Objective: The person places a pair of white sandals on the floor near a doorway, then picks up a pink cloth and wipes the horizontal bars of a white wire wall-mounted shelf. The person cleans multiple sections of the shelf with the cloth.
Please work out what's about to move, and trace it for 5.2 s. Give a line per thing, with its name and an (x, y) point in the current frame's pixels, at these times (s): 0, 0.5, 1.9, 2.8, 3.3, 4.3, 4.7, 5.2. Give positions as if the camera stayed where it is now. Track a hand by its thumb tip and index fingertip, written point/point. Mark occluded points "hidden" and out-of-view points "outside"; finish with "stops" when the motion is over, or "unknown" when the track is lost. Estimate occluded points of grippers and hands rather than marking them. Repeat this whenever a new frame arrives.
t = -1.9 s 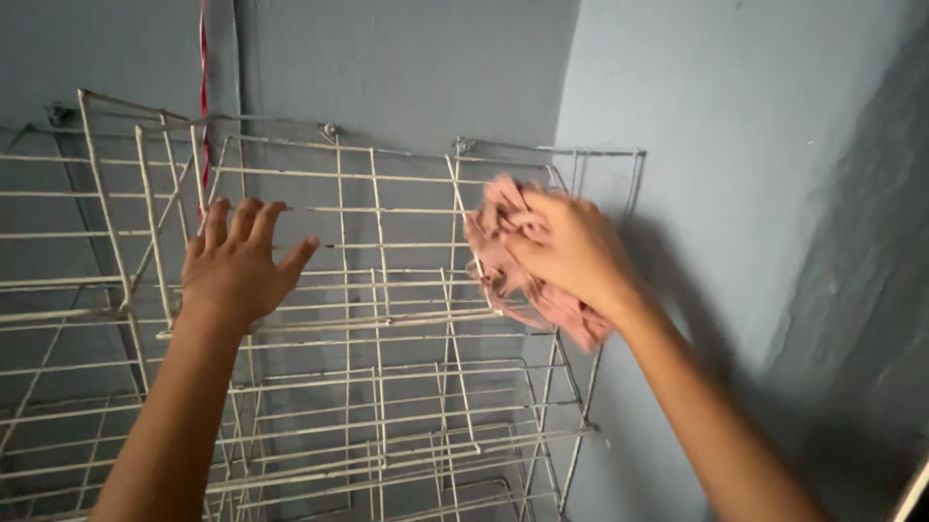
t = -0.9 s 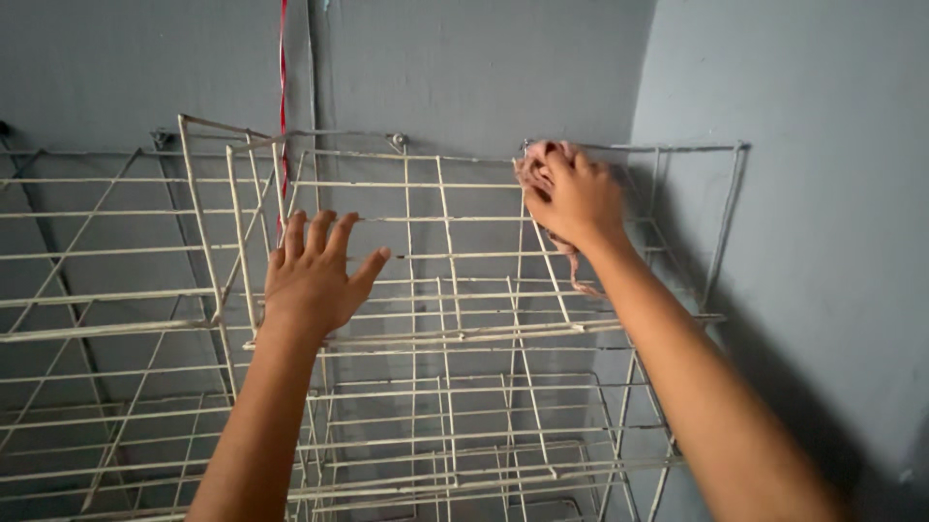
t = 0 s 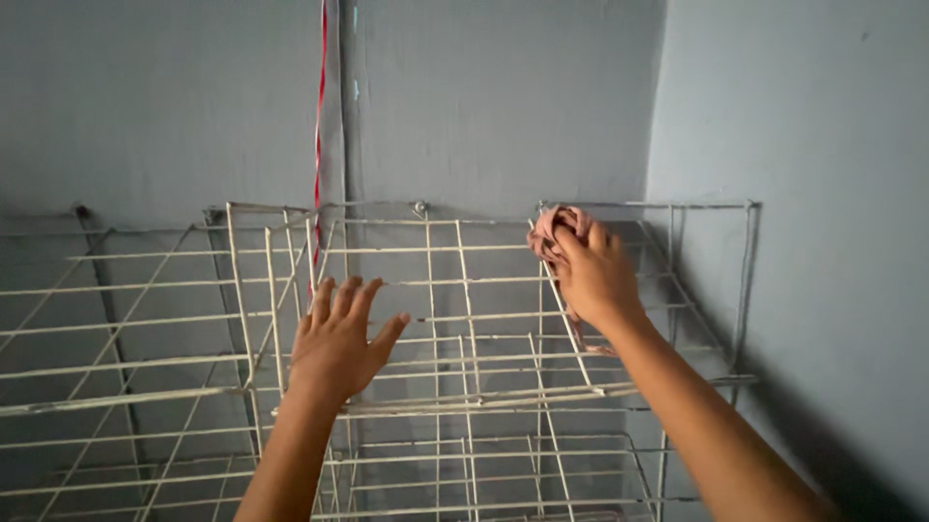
pink cloth: (560, 244) (621, 244) (591, 244) (565, 254) (575, 246) (563, 255) (560, 245) (599, 252)
left hand: (404, 318)/(375, 278) (404, 316)/(375, 276) (396, 325)/(373, 280) (411, 321)/(378, 276) (405, 324)/(377, 281) (400, 331)/(381, 295) (400, 329)/(380, 293) (400, 332)/(382, 301)
right hand: (562, 264)/(556, 228) (610, 258)/(617, 226) (586, 268)/(584, 225) (574, 276)/(570, 227) (578, 256)/(588, 208) (567, 269)/(558, 227) (572, 263)/(559, 225) (588, 271)/(607, 235)

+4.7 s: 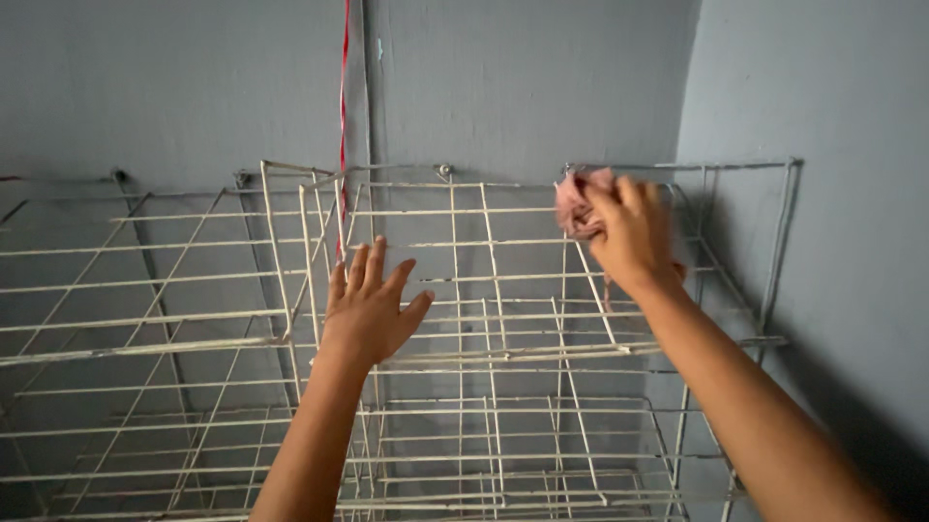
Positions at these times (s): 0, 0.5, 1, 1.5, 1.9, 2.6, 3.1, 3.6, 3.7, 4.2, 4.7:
pink cloth: (589, 209) (629, 216) (509, 247) (522, 206) (465, 218) (508, 217) (425, 218) (364, 221) (363, 218) (435, 235) (539, 240)
left hand: (427, 294)/(407, 259) (427, 297)/(409, 266) (427, 295)/(409, 264) (429, 296)/(410, 266) (427, 295)/(410, 267) (431, 296)/(404, 295) (428, 296)/(399, 289) (413, 285)/(369, 249) (396, 277)/(357, 235) (411, 275)/(376, 227) (421, 284)/(402, 272)
right hand: (601, 228)/(588, 188) (617, 236)/(639, 198) (516, 277)/(491, 227) (513, 221)/(519, 187) (477, 235)/(446, 206) (535, 234)/(490, 215) (432, 222)/(404, 202) (370, 225)/(342, 206) (372, 232)/(344, 207) (457, 247)/(429, 233) (551, 241)/(534, 218)

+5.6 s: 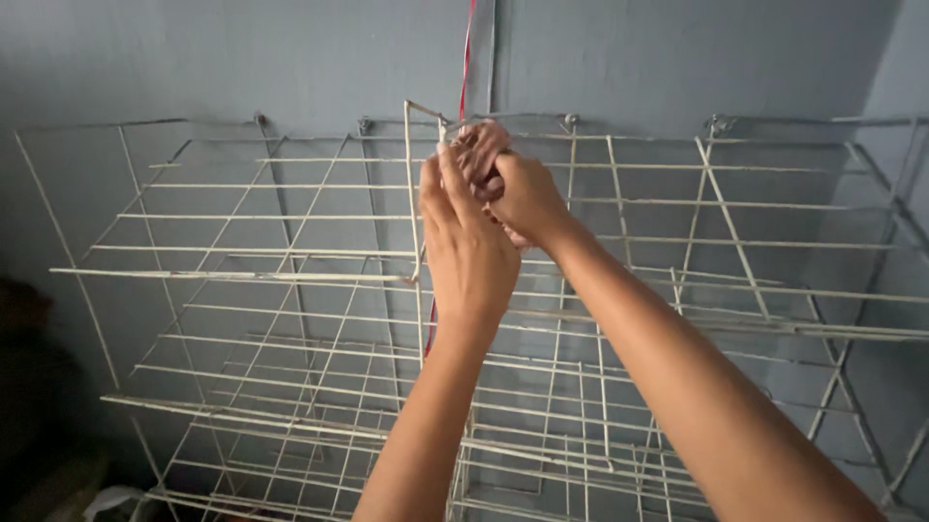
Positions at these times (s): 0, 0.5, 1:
pink cloth: (483, 167) (535, 181) (538, 150)
left hand: (499, 219)/(437, 152) (500, 228)/(426, 167) (519, 250)/(449, 171)
right hand: (476, 192)/(480, 182) (565, 171)/(538, 164) (545, 139)/(513, 59)

